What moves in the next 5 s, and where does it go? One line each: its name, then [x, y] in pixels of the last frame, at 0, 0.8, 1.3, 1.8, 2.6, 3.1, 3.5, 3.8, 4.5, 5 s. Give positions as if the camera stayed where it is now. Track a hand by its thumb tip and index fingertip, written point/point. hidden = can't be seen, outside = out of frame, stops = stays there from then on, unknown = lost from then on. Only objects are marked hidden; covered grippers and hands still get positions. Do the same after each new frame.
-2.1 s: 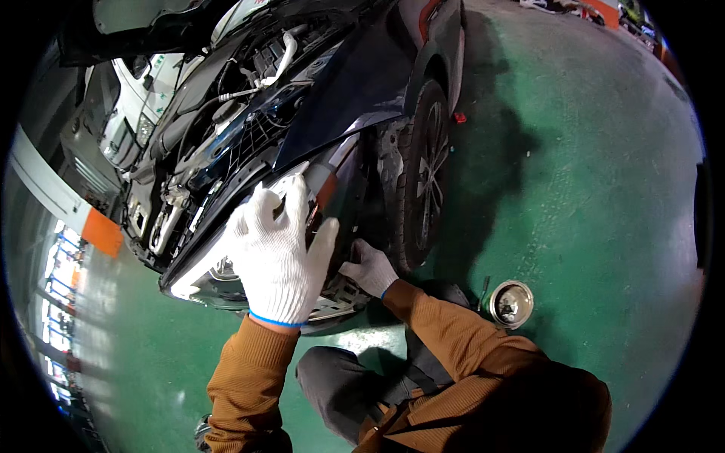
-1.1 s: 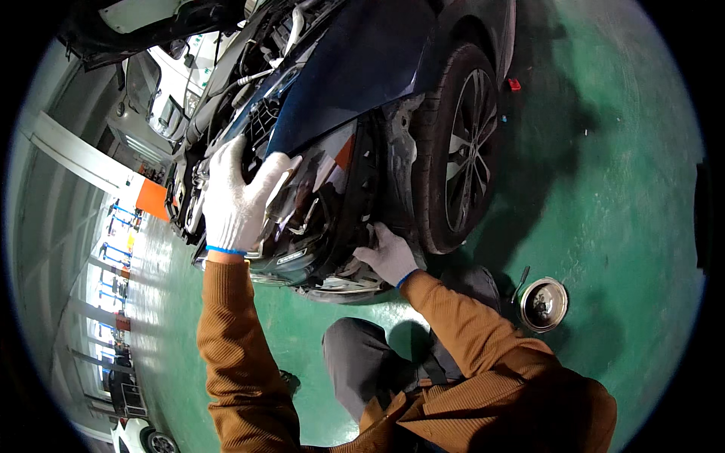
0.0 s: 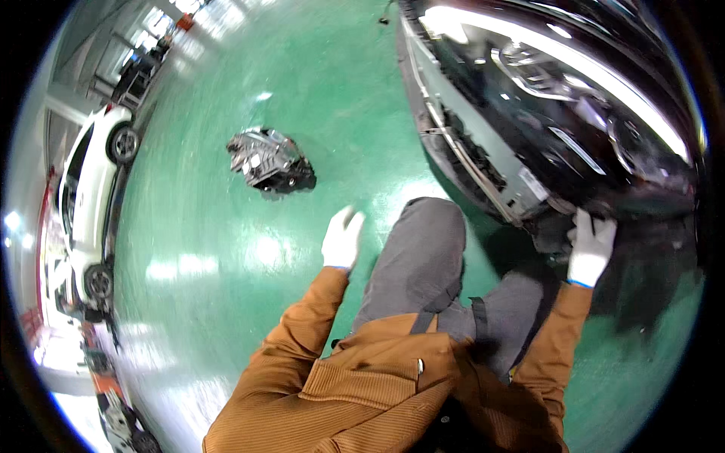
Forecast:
teal-handled screwdriver: hidden hidden hidden hidden hidden hidden [442, 397] [452, 390] [497, 371] [563, 331]
left hand: [359, 218]/[350, 209] [360, 268]/[360, 279] [428, 163]/[434, 165] [597, 228]/[590, 195] [587, 229]/[588, 190] [578, 224]/[586, 196] [564, 211]/[570, 182] [570, 224]/[574, 186] [535, 232]/[549, 215] [548, 297]/[546, 297]
right hand: [583, 209]/[592, 207] [618, 225]/[624, 223] [612, 206]/[612, 203] [612, 209]/[623, 199] [524, 320]/[523, 320] [526, 279]/[526, 277] outside [428, 388]/[433, 395] [422, 402]/[417, 408] [585, 322]/[586, 319]

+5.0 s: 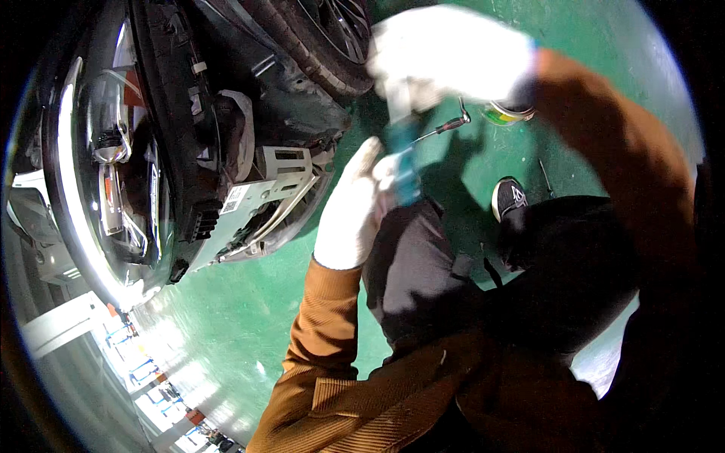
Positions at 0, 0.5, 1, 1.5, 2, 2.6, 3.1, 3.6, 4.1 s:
teal-handled screwdriver: [400, 142] [247, 205] [233, 203] [240, 195] [238, 211] [240, 205] [236, 195] [238, 199] [248, 195]
left hand: [361, 169]/[383, 144] [237, 225]/[271, 219] [215, 231]/[247, 211] [241, 222]/[255, 236] [213, 241]/[245, 246] [211, 243]/[249, 209] [250, 222]/[220, 210] [246, 226]/[221, 210] [226, 236]/[250, 208]
right hand: [392, 82]/[395, 72] [240, 196]/[261, 202] [227, 210]/[241, 211] [234, 207]/[257, 206] [226, 210]/[255, 210] [234, 207]/[250, 211] [253, 182]/[261, 190] [253, 177]/[257, 180] [261, 171]/[265, 172]

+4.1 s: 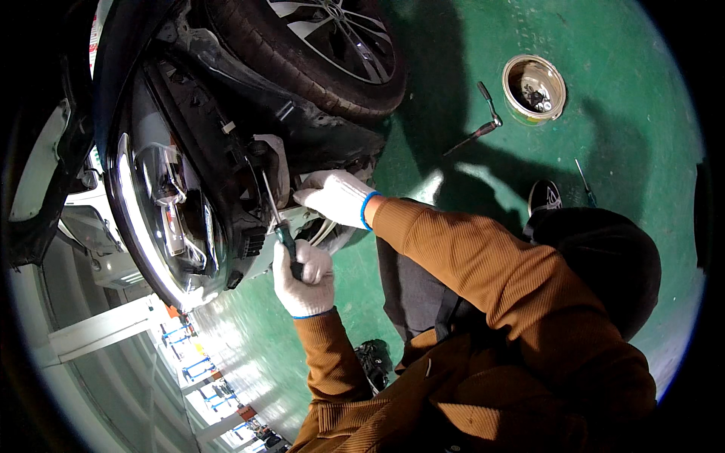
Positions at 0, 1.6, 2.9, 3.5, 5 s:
teal-handled screwdriver: [281, 224] [286, 241] [423, 328] stops
car headlight assembly with lit LED strip: [172, 195] [172, 195] [178, 192] [183, 194] [197, 211]
left hand: [271, 253]/[290, 230] [303, 257]/[295, 243] [139, 242]/[117, 236] [143, 226]/[127, 209] [201, 292]/[204, 285]
right hand: [299, 196]/[305, 196] [310, 191]/[315, 193] [268, 153]/[241, 137] [273, 175]/[244, 137] [240, 107]/[239, 116]

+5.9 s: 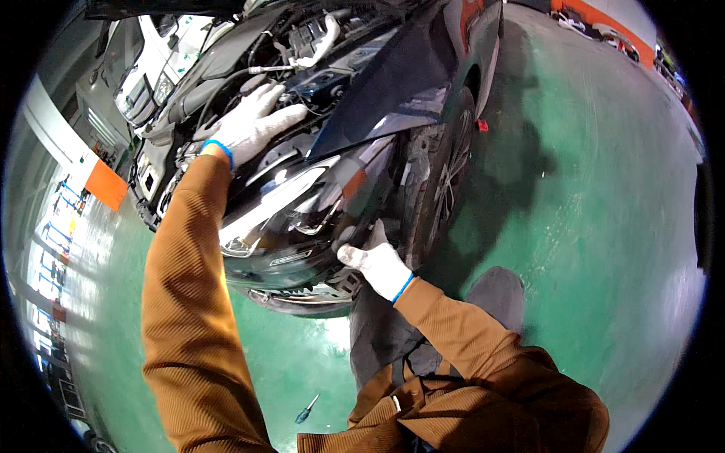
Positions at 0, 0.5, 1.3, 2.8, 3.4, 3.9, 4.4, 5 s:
car headlight assembly with lit LED strip: [300, 215] [296, 222] [278, 210] [282, 210] [272, 201] [267, 202] [281, 233] [245, 205]
left hand: [301, 112]/[278, 86] [299, 110]/[290, 83] [289, 94]/[291, 80] [282, 120]/[283, 105] [278, 105]/[276, 102] [268, 106]/[266, 97] [189, 184]/[199, 162] [315, 415]/[301, 413]
right hand: [339, 248]/[354, 216] [335, 252]/[352, 222] [336, 254]/[358, 213] [389, 187]/[403, 149] [369, 213]/[359, 201] [363, 219]/[354, 208] [375, 215]/[367, 211] [403, 188]/[382, 201]

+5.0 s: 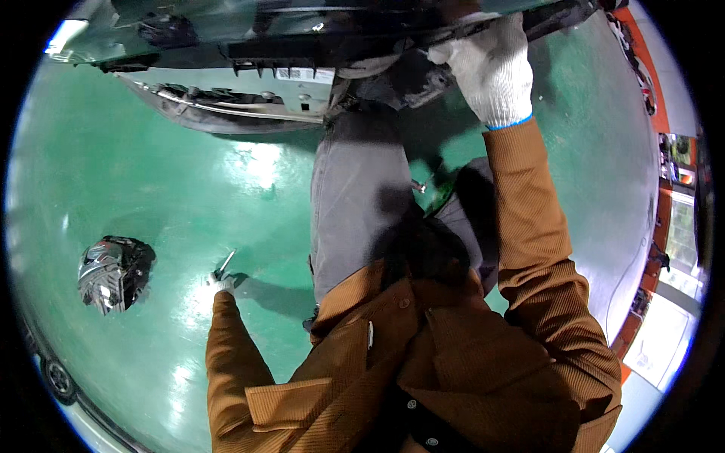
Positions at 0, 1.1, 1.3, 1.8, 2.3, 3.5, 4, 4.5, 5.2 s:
teal-handled screwdriver: [220, 271] [407, 152] [431, 148] [476, 158] [477, 149] [522, 157] [315, 239] [273, 255] [296, 251]
car headlight assembly with lit LED strip: [261, 20] [261, 20] [261, 20] [261, 20] [261, 20] [261, 20] [261, 20] [261, 20] outside
left hand: [227, 274]/[212, 272] [286, 136]/[291, 133] [288, 124]/[293, 133] [277, 110]/[323, 116] [295, 120]/[273, 92] [275, 130]/[256, 102] [264, 149]/[289, 139] [256, 251]/[258, 250] unknown
right hand: [515, 16]/[468, 8] outside outside outside [452, 40]/[421, 23] [390, 113]/[375, 107] [390, 104]/[393, 65] [345, 78]/[366, 57] [379, 43]/[388, 31]

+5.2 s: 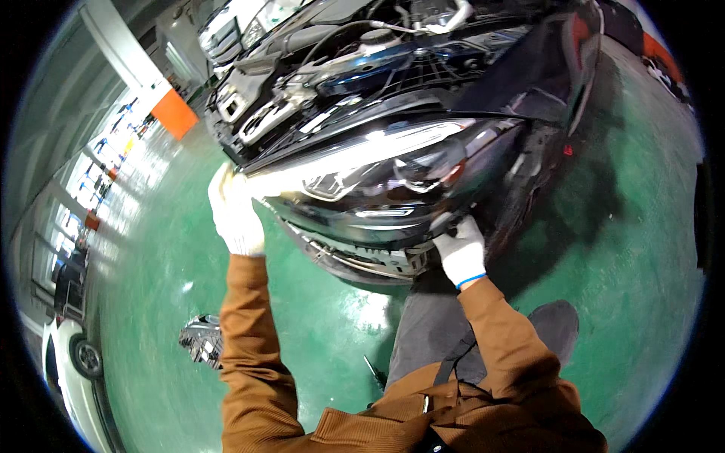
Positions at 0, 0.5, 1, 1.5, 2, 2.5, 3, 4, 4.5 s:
car headlight assembly with lit LED strip: [379, 181] [376, 171] [375, 172] [391, 180] [393, 177] [392, 180] [378, 169] [373, 169] [351, 147]
left hand: [239, 181]/[228, 166] [307, 164]/[282, 139] [302, 164]/[278, 137] [390, 94]/[379, 81] [422, 78]/[398, 72] [412, 73]/[393, 72] [391, 73]/[388, 69] [385, 65]/[386, 59] [338, 34]/[337, 29]
right hand: [432, 225]/[438, 215] [428, 234]/[435, 219] [425, 233]/[433, 213] [434, 234]/[442, 215] [465, 197]/[456, 183] [452, 195]/[452, 180] [445, 201]/[446, 183] [448, 184]/[439, 192] [454, 205]/[447, 186]

